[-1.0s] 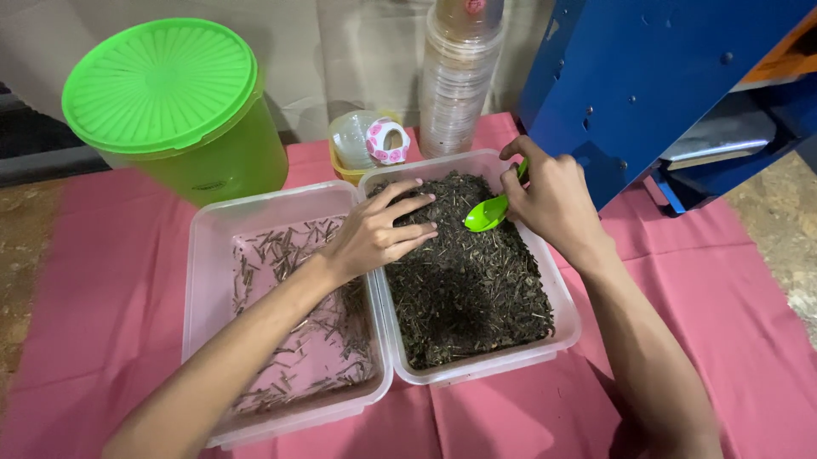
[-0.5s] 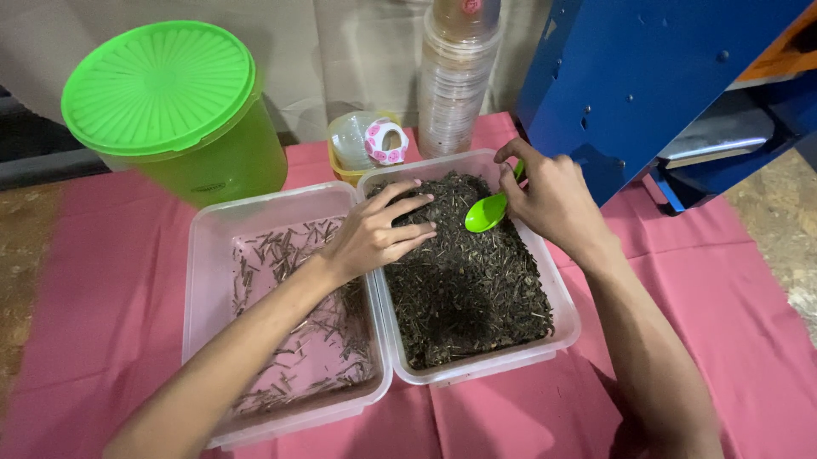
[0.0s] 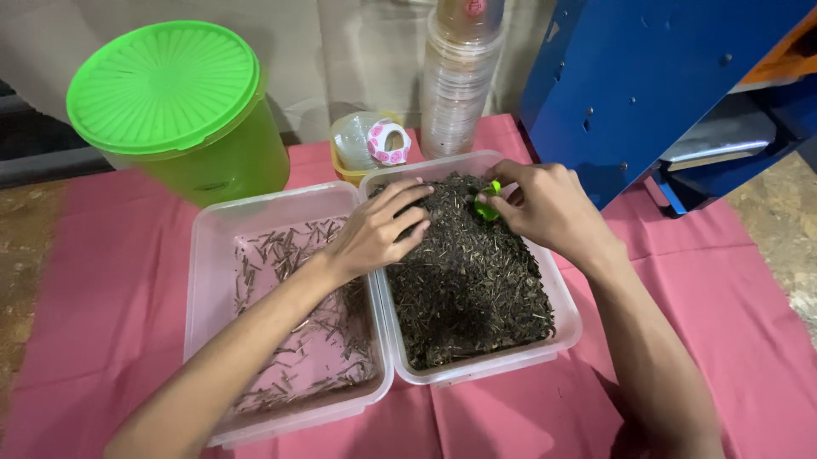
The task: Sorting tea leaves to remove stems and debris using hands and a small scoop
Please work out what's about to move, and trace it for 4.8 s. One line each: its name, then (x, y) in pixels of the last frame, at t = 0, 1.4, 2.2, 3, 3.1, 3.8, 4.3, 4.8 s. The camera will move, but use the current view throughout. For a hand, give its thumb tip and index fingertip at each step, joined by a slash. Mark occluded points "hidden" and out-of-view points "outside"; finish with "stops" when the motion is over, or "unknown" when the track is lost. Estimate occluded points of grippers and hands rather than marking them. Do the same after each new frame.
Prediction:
small green plastic scoop: (488, 201) (480, 186) (494, 211) (491, 206) (488, 209) (488, 202) (483, 196) (484, 193)
left hand: (428, 225)/(427, 222) (422, 222)/(432, 214) (440, 236)/(449, 210) (438, 247)/(444, 216) (439, 246)/(443, 216) (441, 249)/(443, 224) (442, 247)/(456, 211) (436, 235)/(451, 208)
right hand: (495, 202)/(488, 183) (495, 178)/(490, 174) (507, 180)/(494, 162) (506, 179)/(500, 163) (502, 179)/(496, 163) (502, 174)/(496, 161) (498, 173)/(486, 161) (498, 166)/(485, 158)

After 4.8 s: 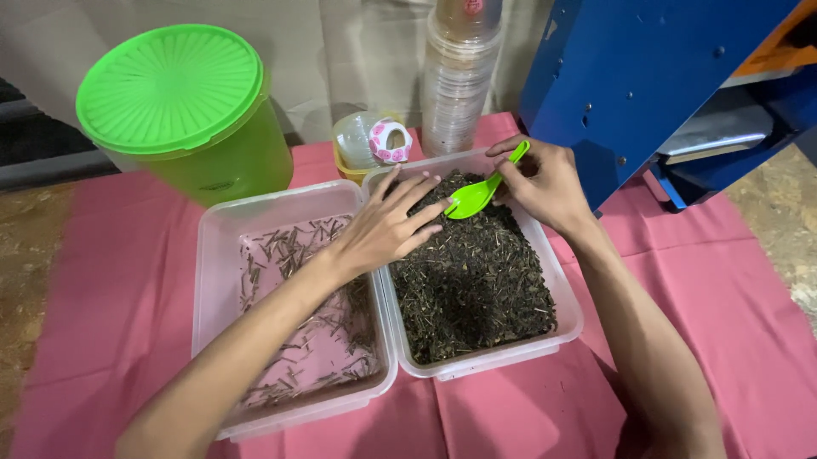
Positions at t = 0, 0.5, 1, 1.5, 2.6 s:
small green plastic scoop: (484, 190) (480, 195) (488, 160) (495, 185) (422, 260)
left hand: (438, 232)/(451, 205) (431, 229)/(442, 220) (426, 222)/(425, 216) (426, 214)/(425, 210) (412, 200)/(410, 199)
right hand: (497, 163)/(484, 155) (493, 165)/(480, 157) (500, 166)/(486, 160) (488, 199)/(485, 194) (430, 266)/(420, 257)

